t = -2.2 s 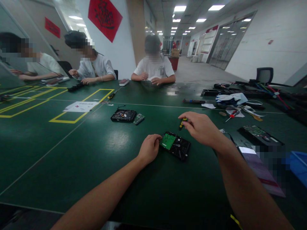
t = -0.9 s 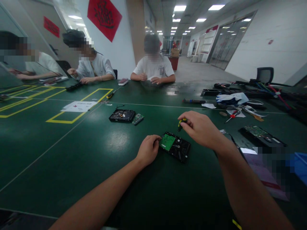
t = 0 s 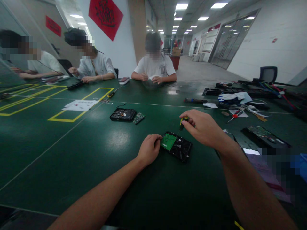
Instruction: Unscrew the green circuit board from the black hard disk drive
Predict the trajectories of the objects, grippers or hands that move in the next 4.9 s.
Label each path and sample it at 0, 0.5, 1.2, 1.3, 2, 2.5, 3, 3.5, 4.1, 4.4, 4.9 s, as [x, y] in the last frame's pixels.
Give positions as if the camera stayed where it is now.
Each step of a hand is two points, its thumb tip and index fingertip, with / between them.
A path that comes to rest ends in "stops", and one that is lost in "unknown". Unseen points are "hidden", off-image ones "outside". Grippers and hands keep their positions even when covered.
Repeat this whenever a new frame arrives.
left hand: [164, 141]/[169, 139] [164, 142]/[169, 139] [165, 142]/[169, 139] [166, 142]/[169, 139] [177, 149]/[175, 140] [186, 163]/[189, 154] [215, 211]/[214, 194] [204, 175]/[202, 158] [193, 163]/[188, 147] [191, 162]/[188, 145] [192, 158]/[186, 141]
right hand: [191, 122]/[187, 121] [189, 123]/[190, 123] [189, 122]/[188, 122] [192, 122]/[188, 120] [192, 121]/[188, 120] [193, 121]/[188, 120] [192, 121]/[186, 119] [192, 120]/[188, 118] [188, 120]/[187, 117] [189, 120]/[187, 118] [190, 117]/[189, 114]

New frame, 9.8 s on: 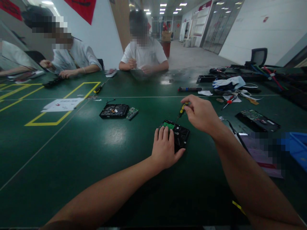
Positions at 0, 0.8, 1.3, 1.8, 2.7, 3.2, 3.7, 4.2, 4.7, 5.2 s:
right hand: [191, 108]/[187, 105] [187, 110]/[181, 108] [188, 109]/[182, 105] [187, 109]/[184, 106] [188, 109]/[184, 105] [188, 108]/[183, 106] [189, 108]/[184, 105] [186, 109]/[184, 107] [186, 111]/[182, 108] [188, 109]/[182, 106]

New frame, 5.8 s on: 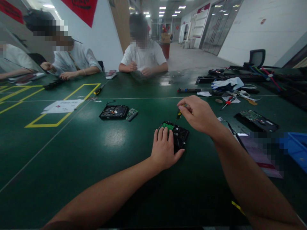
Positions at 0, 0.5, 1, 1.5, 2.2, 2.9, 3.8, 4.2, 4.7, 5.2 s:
right hand: [187, 107]/[184, 109] [188, 108]/[184, 108] [188, 109]/[182, 106] [185, 110]/[183, 109] [183, 113]/[181, 112] [184, 110]/[180, 110] stops

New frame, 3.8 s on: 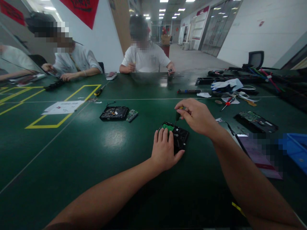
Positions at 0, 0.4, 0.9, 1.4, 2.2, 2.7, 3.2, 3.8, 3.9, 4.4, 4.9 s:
right hand: [186, 111]/[182, 112] [184, 112]/[183, 111] [187, 111]/[182, 108] [186, 111]/[183, 109] [187, 113]/[182, 109] [183, 112]/[190, 113] [184, 113]/[182, 114] [184, 111]/[185, 110] [185, 111]/[182, 109] [185, 111]/[181, 112] [183, 110]/[185, 109]

